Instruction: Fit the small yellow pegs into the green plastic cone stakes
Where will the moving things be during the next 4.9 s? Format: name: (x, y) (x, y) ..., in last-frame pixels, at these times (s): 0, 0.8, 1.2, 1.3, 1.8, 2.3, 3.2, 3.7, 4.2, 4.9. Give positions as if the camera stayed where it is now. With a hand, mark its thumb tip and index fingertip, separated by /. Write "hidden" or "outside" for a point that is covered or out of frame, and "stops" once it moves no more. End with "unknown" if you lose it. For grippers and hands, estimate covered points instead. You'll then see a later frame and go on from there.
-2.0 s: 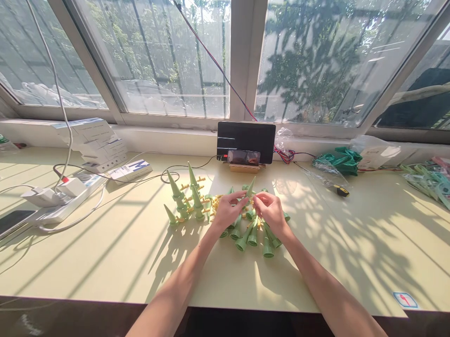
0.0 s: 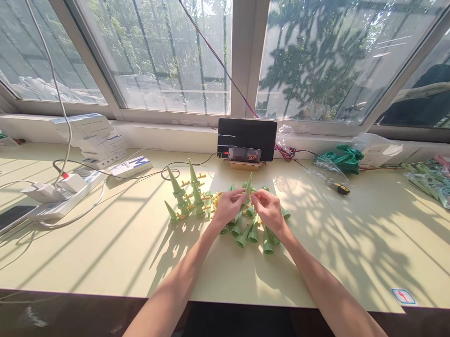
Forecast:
green plastic cone stake: (248, 186) (248, 186) (248, 187) (248, 187) (247, 189) (245, 187) (235, 194) (235, 194) (237, 199) (239, 200)
small yellow peg: (251, 194) (251, 194) (249, 195) (248, 195) (245, 199) (245, 197) (244, 209) (243, 204) (252, 194) (250, 193)
left hand: (250, 195)/(249, 189) (250, 195)/(251, 190) (247, 193)/(251, 193) (247, 193)/(251, 194) (247, 193)/(245, 204) (247, 193)/(247, 197) (239, 197)/(237, 195) (238, 197)/(236, 194) (247, 197)/(248, 196) (249, 198)/(251, 201)
right hand: (251, 196)/(253, 201) (251, 195)/(253, 201) (249, 197)/(251, 201) (248, 198)/(250, 202) (244, 201)/(248, 203) (246, 199)/(248, 202) (245, 214)/(242, 214) (244, 208)/(242, 210) (255, 191)/(255, 193) (252, 193)/(250, 194)

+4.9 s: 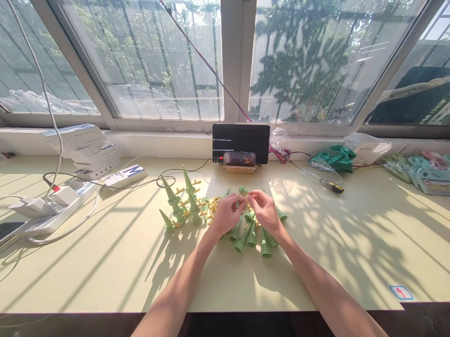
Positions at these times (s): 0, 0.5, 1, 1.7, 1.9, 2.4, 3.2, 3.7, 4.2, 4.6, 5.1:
green plastic cone stake: (236, 205) (230, 201) (235, 204) (238, 207) (236, 206) (235, 189) (236, 188) (236, 187) (238, 188) stops
left hand: (246, 203)/(248, 205) (238, 198)/(238, 201) (238, 207)/(234, 207) (241, 211)/(240, 208) (240, 208)/(240, 205) (238, 196)/(236, 191) (240, 195)/(238, 195) (239, 194)/(239, 195) (241, 195)/(240, 195) stops
right hand: (248, 197)/(246, 198) (251, 195)/(250, 198) (252, 196)/(251, 198) (251, 196)/(251, 198) (252, 195)/(252, 197) (252, 195)/(251, 196) (249, 197)/(249, 198) (248, 199)/(246, 197) (247, 200)/(245, 198) (247, 199)/(246, 199) (248, 197)/(251, 209)

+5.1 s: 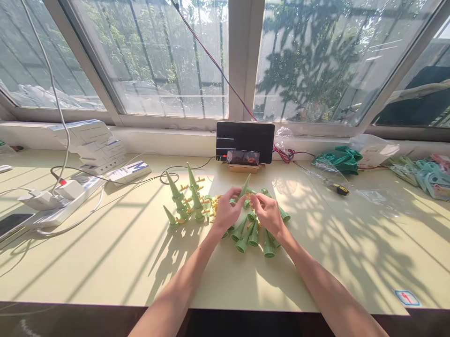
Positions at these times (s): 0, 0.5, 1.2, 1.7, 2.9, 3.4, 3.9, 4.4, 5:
right hand: (252, 196)/(254, 208) (248, 199)/(249, 199) (250, 197)/(250, 200) (250, 197)/(250, 207) (250, 197)/(250, 203) (249, 199)/(252, 208) (248, 200)/(249, 200) (250, 200)/(251, 205) (250, 198)/(251, 205)

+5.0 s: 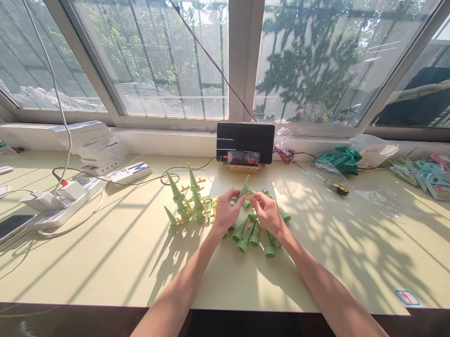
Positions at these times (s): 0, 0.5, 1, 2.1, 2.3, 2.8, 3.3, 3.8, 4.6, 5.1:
green plastic cone stake: (244, 189) (243, 190) (244, 190) (243, 191) (244, 191) (244, 190) (244, 190) (244, 191) (243, 190) (148, 201)
small yellow peg: (248, 198) (247, 197) (249, 199) (246, 199) (247, 199) (247, 199) (247, 199) (247, 199) (249, 196) (164, 205)
left hand: (246, 196)/(246, 194) (247, 196)/(243, 194) (250, 199)/(243, 195) (251, 200)/(243, 195) (251, 201)/(242, 195) (251, 202)/(243, 196) (251, 202)/(243, 196) (250, 202)/(242, 196) (248, 197)/(246, 195) (159, 208)/(152, 203)
right hand: (251, 198)/(251, 205) (249, 202)/(248, 204) (250, 201)/(251, 210) (249, 202)/(249, 207) (249, 202)/(249, 208) (250, 202)/(247, 208) (250, 202)/(249, 211) (249, 201)/(249, 211) (260, 191)/(255, 197) (253, 196)/(251, 206)

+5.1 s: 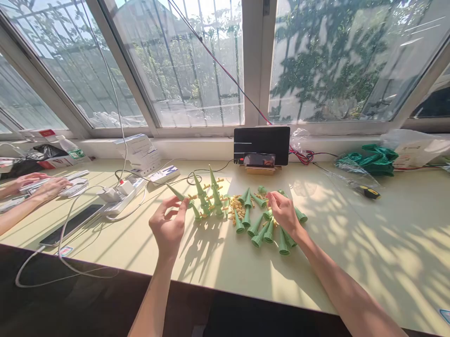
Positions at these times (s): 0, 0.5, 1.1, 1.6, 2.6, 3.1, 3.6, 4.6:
green plastic cone stake: (179, 195) (185, 195) (192, 201) stops
small yellow peg: (191, 198) (194, 201) (198, 208) stops
green plastic cone stake: (248, 198) (248, 198) (248, 198) (248, 198) (249, 194) (253, 188) (256, 182) (261, 187)
left hand: (187, 200)/(182, 197) (190, 199)/(188, 197) (195, 207)/(193, 204) (241, 196)/(244, 194) (254, 199)/(253, 196) (255, 194)/(254, 188) (257, 188)/(254, 182) (262, 190)/(262, 190)
right hand: (267, 194)/(266, 204) (267, 194)/(267, 205) (266, 195)/(268, 208) (268, 193)/(266, 204) (272, 192)/(271, 196) (276, 197)/(272, 194) (275, 200)/(271, 198) (280, 214)/(274, 211)

